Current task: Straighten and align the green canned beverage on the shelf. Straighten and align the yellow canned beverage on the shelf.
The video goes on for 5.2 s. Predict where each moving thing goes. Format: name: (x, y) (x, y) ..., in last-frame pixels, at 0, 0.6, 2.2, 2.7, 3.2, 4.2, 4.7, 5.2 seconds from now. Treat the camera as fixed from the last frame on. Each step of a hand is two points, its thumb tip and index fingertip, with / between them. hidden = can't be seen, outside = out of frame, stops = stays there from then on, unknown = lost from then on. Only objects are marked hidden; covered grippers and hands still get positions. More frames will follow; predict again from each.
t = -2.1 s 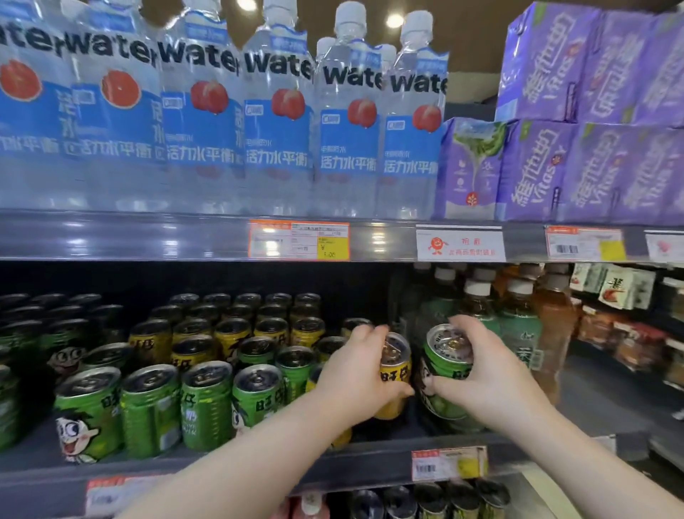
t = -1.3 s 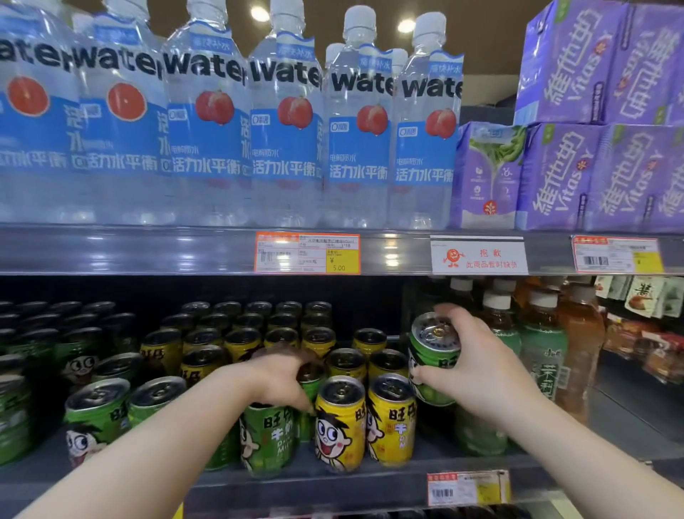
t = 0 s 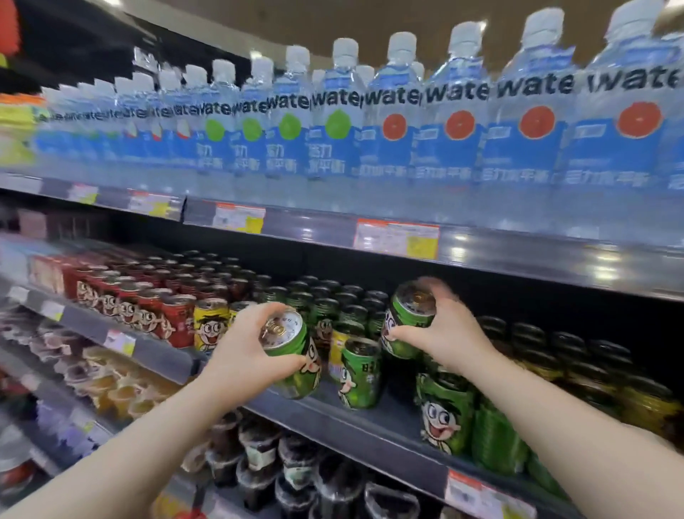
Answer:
green cartoon milk can: (408, 319) (388, 336) hidden hidden hidden hidden hidden hidden
green cartoon milk can: (291, 352) (320, 356) (318, 361) stops
green cartoon milk can: (642, 479) (642, 479) (642, 479) (642, 479) (642, 479) (641, 479) outside outside
yellow cartoon milk can: (344, 346) hidden (326, 288) (370, 304) (615, 363) outside hidden hidden
yellow cartoon milk can: hidden (272, 308) (281, 312) (313, 291) (421, 330) (609, 420) (670, 467) (635, 468)
left hand: (308, 356)/(293, 302) (334, 366)/(334, 311) (303, 322)/(296, 311) (337, 283)/(346, 265) (457, 332)/(455, 293) (643, 432)/(613, 379) outside/(672, 410) (621, 459)/(571, 396)
right hand: (388, 331)/(411, 279) (385, 347)/(388, 313) (336, 304)/(355, 260) (397, 318)/(441, 277) (623, 379)/outside (610, 487)/(614, 408) outside (680, 411)/outside

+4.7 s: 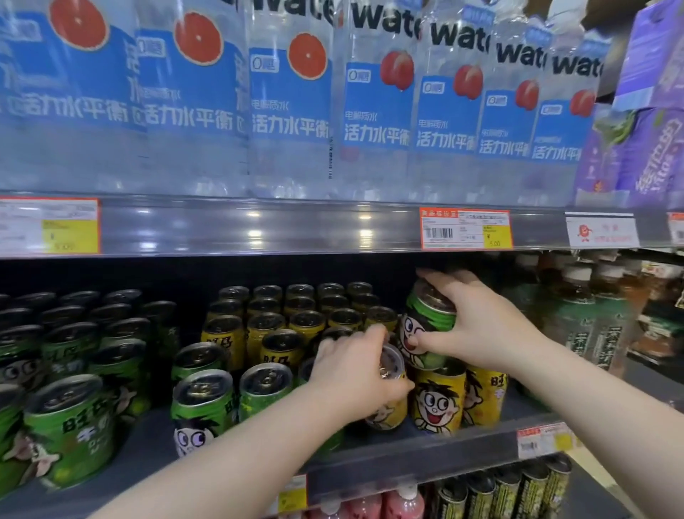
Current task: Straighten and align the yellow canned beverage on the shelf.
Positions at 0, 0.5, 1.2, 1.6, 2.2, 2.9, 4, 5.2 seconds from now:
green cartoon milk can: (427, 324) (410, 322) (189, 305) outside outside hidden hidden hidden
green cartoon milk can: (326, 433) (326, 406) (42, 334) outside outside hidden hidden hidden
yellow cartoon milk can: (387, 387) (372, 396) stops
yellow cartoon milk can: outside outside outside hidden hidden outside (39, 328) (239, 326)
yellow cartoon milk can: outside outside outside outside outside outside (126, 336) (324, 401)
left hand: (415, 377)/(387, 335) (361, 393)/(328, 348) (92, 302)/(55, 272) outside outside outside (52, 321)/(62, 269) (264, 320)/(246, 262)
right hand: (406, 338)/(412, 260) (387, 340)/(387, 262) (196, 306)/(227, 262) outside/(21, 277) outside/(3, 349) outside (72, 349)/(128, 275) (336, 358)/(334, 320)

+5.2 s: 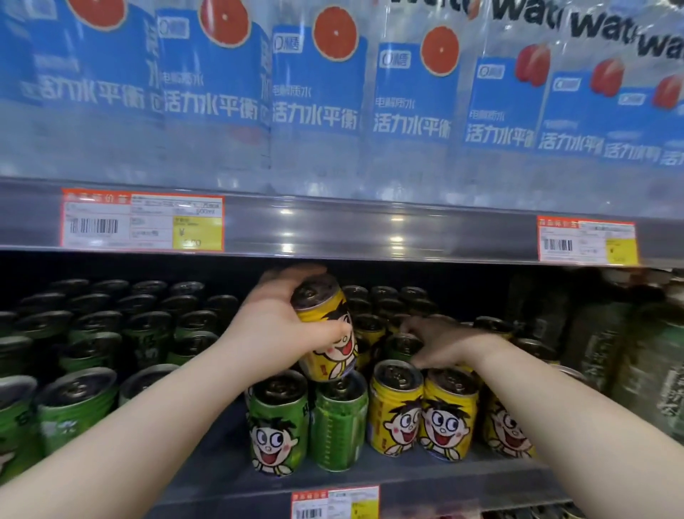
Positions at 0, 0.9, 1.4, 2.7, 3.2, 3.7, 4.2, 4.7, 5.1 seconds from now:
green cartoon milk can: (405, 348) (483, 326) (440, 330) (132, 318) (117, 340) hidden hidden hidden hidden
green cartoon milk can: (278, 422) (278, 422) (278, 422) outside outside outside outside outside outside
yellow cartoon milk can: (324, 329) (400, 342) (358, 354) hidden hidden hidden hidden hidden hidden
yellow cartoon milk can: outside outside outside outside outside outside outside (178, 322) (312, 333)
left hand: (351, 325)/(330, 263) (430, 353)/(409, 313) (379, 335)/(351, 323) outside outside outside outside outside (271, 373)/(276, 326)
right hand: (403, 366)/(396, 326) (470, 328)/(473, 289) (427, 331)/(435, 282) (112, 316)/(122, 288) (94, 358)/(113, 326) outside outside (142, 321)/(190, 264) (283, 334)/(321, 269)

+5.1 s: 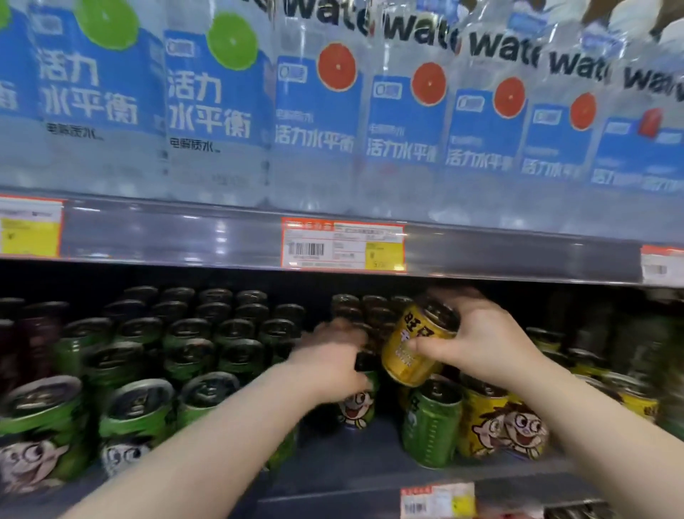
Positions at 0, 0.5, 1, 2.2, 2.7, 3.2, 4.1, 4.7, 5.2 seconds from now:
green cartoon milk can: (41, 433) (41, 433) (41, 433) (41, 433) (41, 433) (41, 433) (17, 449) outside (33, 450)
green cartoon milk can: (432, 421) (432, 421) (432, 421) (326, 418) (327, 417) (311, 422) (274, 413) stops
green cartoon milk can: (358, 394) (345, 347) (323, 344) (17, 364) (25, 350) (45, 372) (42, 371) (42, 371) (45, 365)
green cartoon milk can: (137, 426) (137, 426) (137, 426) (137, 426) (137, 426) (137, 426) (119, 442) (96, 444) (96, 444)
yellow cartoon milk can: (419, 341) (410, 337) (390, 391) (397, 389) stops
left hand: (374, 378)/(366, 335) (363, 341)/(337, 309) (346, 337)/(314, 287) (59, 353)/outside (64, 346)/(24, 309) (64, 382)/(57, 355) (41, 492)/(1, 388) outside/(11, 356) (53, 372)/(68, 334)
right hand: (404, 342)/(420, 284) (401, 335)/(410, 281) (381, 388)/(376, 342) (300, 454)/(323, 360) (283, 463)/(333, 359) (291, 387)/(322, 361) (91, 445)/(83, 372) (84, 366)/(106, 344) (90, 380)/(128, 338)

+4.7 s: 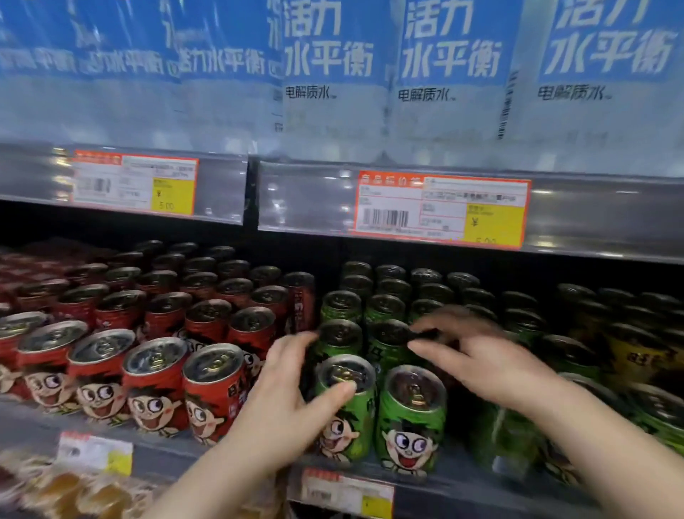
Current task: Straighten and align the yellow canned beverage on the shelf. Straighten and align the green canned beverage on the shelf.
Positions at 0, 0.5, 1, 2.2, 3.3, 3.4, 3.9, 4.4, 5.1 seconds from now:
green cartoon milk can: (507, 437) (507, 437) (507, 437) (507, 437) (507, 437) (507, 437) (501, 424) (462, 430) (457, 422)
green cartoon milk can: (344, 408) (341, 408) (341, 408) (341, 408) (336, 407) (333, 406) hidden hidden (326, 435)
green cartoon milk can: (410, 419) (410, 419) (410, 419) (410, 419) (398, 417) (396, 418) (401, 420) (397, 417) (388, 418)
left hand: (368, 397)/(333, 326) (357, 344)/(349, 307) (365, 325)/(364, 299) (397, 348)/(403, 325) (345, 415)/(338, 360) (346, 415)/(338, 359) (416, 444)/(410, 395) (411, 442)/(403, 394) (389, 401)/(411, 374)
right hand: (402, 346)/(398, 323) (374, 353)/(383, 315) (436, 329)/(438, 303) (507, 334)/(516, 318) (380, 425)/(382, 349) (380, 429)/(381, 353) (480, 415)/(495, 361) (451, 445)/(450, 368) (433, 468)/(464, 384)

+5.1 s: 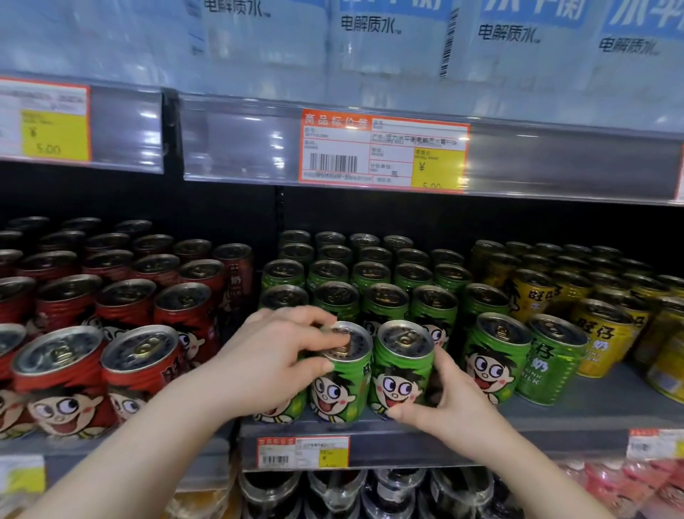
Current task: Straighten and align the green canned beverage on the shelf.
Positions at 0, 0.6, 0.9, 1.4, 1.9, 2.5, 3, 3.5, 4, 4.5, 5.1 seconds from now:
green cartoon milk can: (402, 368) (398, 367) (397, 365) (414, 365) (418, 371) (414, 375) stops
green cartoon milk can: (280, 400) (278, 380) (280, 377) (271, 360) (271, 360) (271, 360) (271, 360) (271, 360) (277, 368) (284, 373) (282, 390)
green cartoon milk can: (549, 358) (549, 358) (549, 358) (549, 358) (549, 358) (539, 365) (532, 370) (515, 364) (525, 385) (525, 385) (520, 376)
green cartoon milk can: (341, 373) (340, 356) (340, 356) (340, 356) (340, 356) (340, 356) (340, 356) (340, 356) (340, 356) (340, 356) (340, 368)
green cartoon milk can: (496, 357) (496, 357) (496, 357) (517, 359) (505, 367) (532, 372) (503, 375) (487, 371) (478, 380) (468, 378) (456, 369)
left hand: (341, 357)/(359, 330) (326, 334)/(315, 329) (303, 327)/(305, 319) (452, 365)/(416, 296) (455, 373)/(430, 301) (515, 384)/(485, 305) (499, 385)/(475, 312) (493, 381)/(472, 304) (312, 376)/(289, 310) (338, 377)/(298, 298) (357, 366)/(341, 309)
right hand: (384, 411)/(405, 334) (388, 409)/(398, 342) (386, 406)/(399, 337) (473, 333)/(492, 300) (466, 362)/(450, 310) (520, 382)/(524, 311) (515, 403)/(516, 322) (500, 394)/(501, 322) (424, 365)/(404, 302) (421, 367)/(392, 299) (495, 381)/(465, 314)

